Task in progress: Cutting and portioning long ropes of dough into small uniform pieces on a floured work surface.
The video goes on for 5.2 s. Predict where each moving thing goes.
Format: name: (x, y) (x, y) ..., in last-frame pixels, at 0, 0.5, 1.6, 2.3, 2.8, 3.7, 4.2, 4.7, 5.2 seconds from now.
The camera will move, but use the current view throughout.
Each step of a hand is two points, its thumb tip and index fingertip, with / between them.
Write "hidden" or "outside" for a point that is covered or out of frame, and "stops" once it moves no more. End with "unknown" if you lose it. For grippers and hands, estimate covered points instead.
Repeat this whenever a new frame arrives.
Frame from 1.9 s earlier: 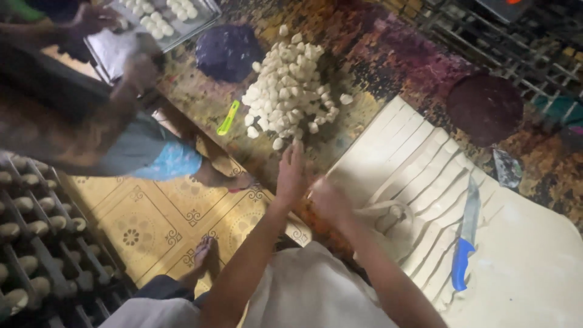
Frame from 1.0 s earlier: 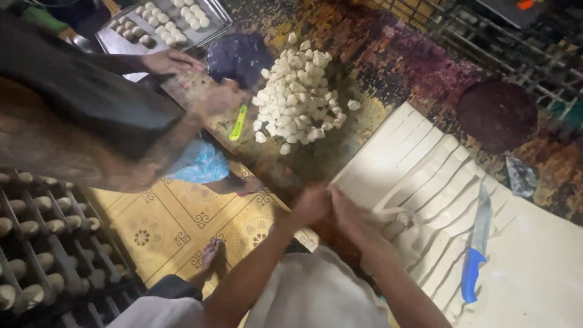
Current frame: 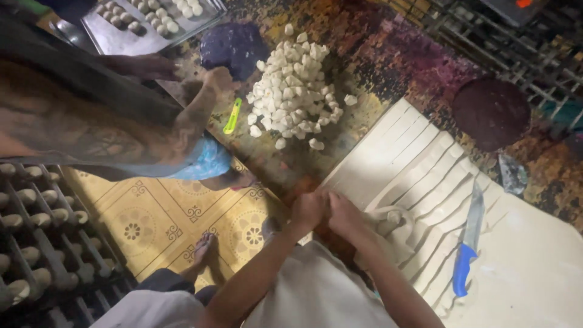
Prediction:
long dough strip: (387, 226) (387, 229) (386, 229) (384, 231) (371, 233) (375, 234) (375, 231) (379, 231) (373, 238)
left hand: (320, 198)/(317, 206) (322, 176)/(312, 157) (314, 201)/(314, 204) (320, 203)/(319, 202) (318, 171)/(310, 164) (322, 175)/(314, 152) (323, 182)/(317, 192) (335, 200)/(330, 196) (323, 171)/(317, 174)
right hand: (330, 214)/(327, 191) (317, 192)/(324, 195) (330, 216)/(325, 196) (331, 214)/(322, 195) (315, 210)/(312, 209) (330, 194)/(329, 193) (326, 210)/(328, 214) (342, 208)/(333, 194) (314, 218)/(316, 212)

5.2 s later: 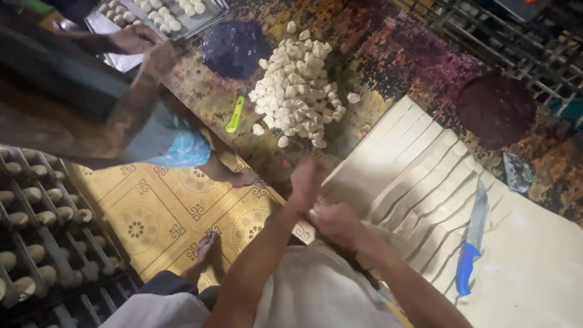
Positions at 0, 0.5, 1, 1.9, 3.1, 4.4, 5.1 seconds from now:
long dough strip: (373, 237) (376, 237) (378, 236) (377, 236) (376, 233) (367, 238) (350, 233)
left hand: (323, 170)/(318, 173) (340, 201)/(338, 197) (336, 192)/(328, 201) (335, 194)/(327, 205) (343, 201)/(337, 208) (327, 170)/(320, 158) (332, 189)/(324, 197)
right hand: (315, 217)/(317, 211) (351, 216)/(343, 204) (341, 214)/(339, 218) (328, 217)/(331, 209) (343, 218)/(342, 214) (327, 210)/(331, 212) (329, 220)/(328, 223)

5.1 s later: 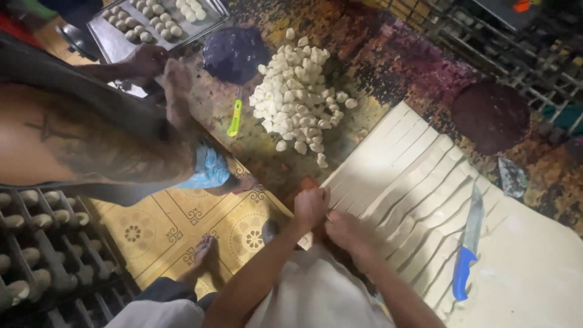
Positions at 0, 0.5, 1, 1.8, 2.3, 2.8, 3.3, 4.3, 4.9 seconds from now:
long dough strip: (346, 235) (335, 239) (344, 236) (323, 231) (328, 232) (375, 228) stops
left hand: (329, 191)/(321, 199) (326, 222)/(331, 209) (335, 234)/(335, 222) (319, 232)/(318, 224) (317, 224)/(316, 216) (328, 206)/(326, 198) (320, 202)/(318, 216) (320, 210)/(320, 214) (313, 187)/(303, 180)
right hand: (325, 221)/(325, 224) (335, 230)/(329, 213) (358, 230)/(355, 225) (327, 240)/(331, 232) (340, 244)/(335, 229) (317, 226)/(328, 191) (310, 227)/(315, 214) (324, 233)/(321, 204) (302, 229)/(306, 228)

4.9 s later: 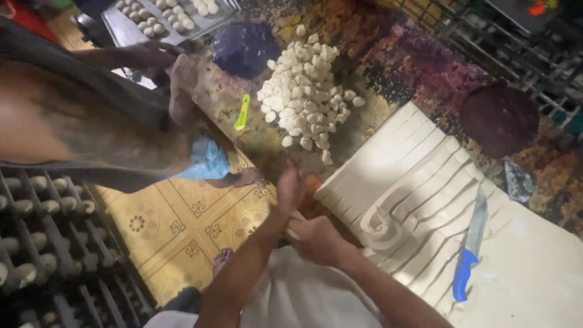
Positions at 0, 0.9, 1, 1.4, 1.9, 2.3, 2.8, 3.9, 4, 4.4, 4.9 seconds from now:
long dough strip: (379, 231) (384, 233) (383, 234) (384, 233) (383, 232) (380, 234) (378, 231) (370, 249) stops
long dough strip: (419, 175) (419, 175) (419, 175) (419, 175) (419, 175) (419, 175) (419, 175) (438, 173) (424, 174) (323, 188) (320, 189)
left hand: (317, 188)/(308, 181) (320, 190)/(313, 199) (315, 171)/(308, 169) (321, 216)/(323, 214) (314, 179)/(308, 188) (320, 205)/(321, 201) (364, 197)/(362, 185) (423, 165)/(422, 158) (392, 174)/(389, 164) (271, 183)/(265, 167) (279, 183)/(278, 178)
right hand: (306, 228)/(310, 227) (316, 229)/(318, 232) (305, 230)/(304, 227) (316, 227)/(322, 219) (305, 225)/(311, 232) (324, 209)/(328, 218) (385, 238)/(387, 230) (442, 168)/(457, 153) (438, 171)/(454, 156) (357, 204)/(381, 204) (341, 226)/(345, 218)

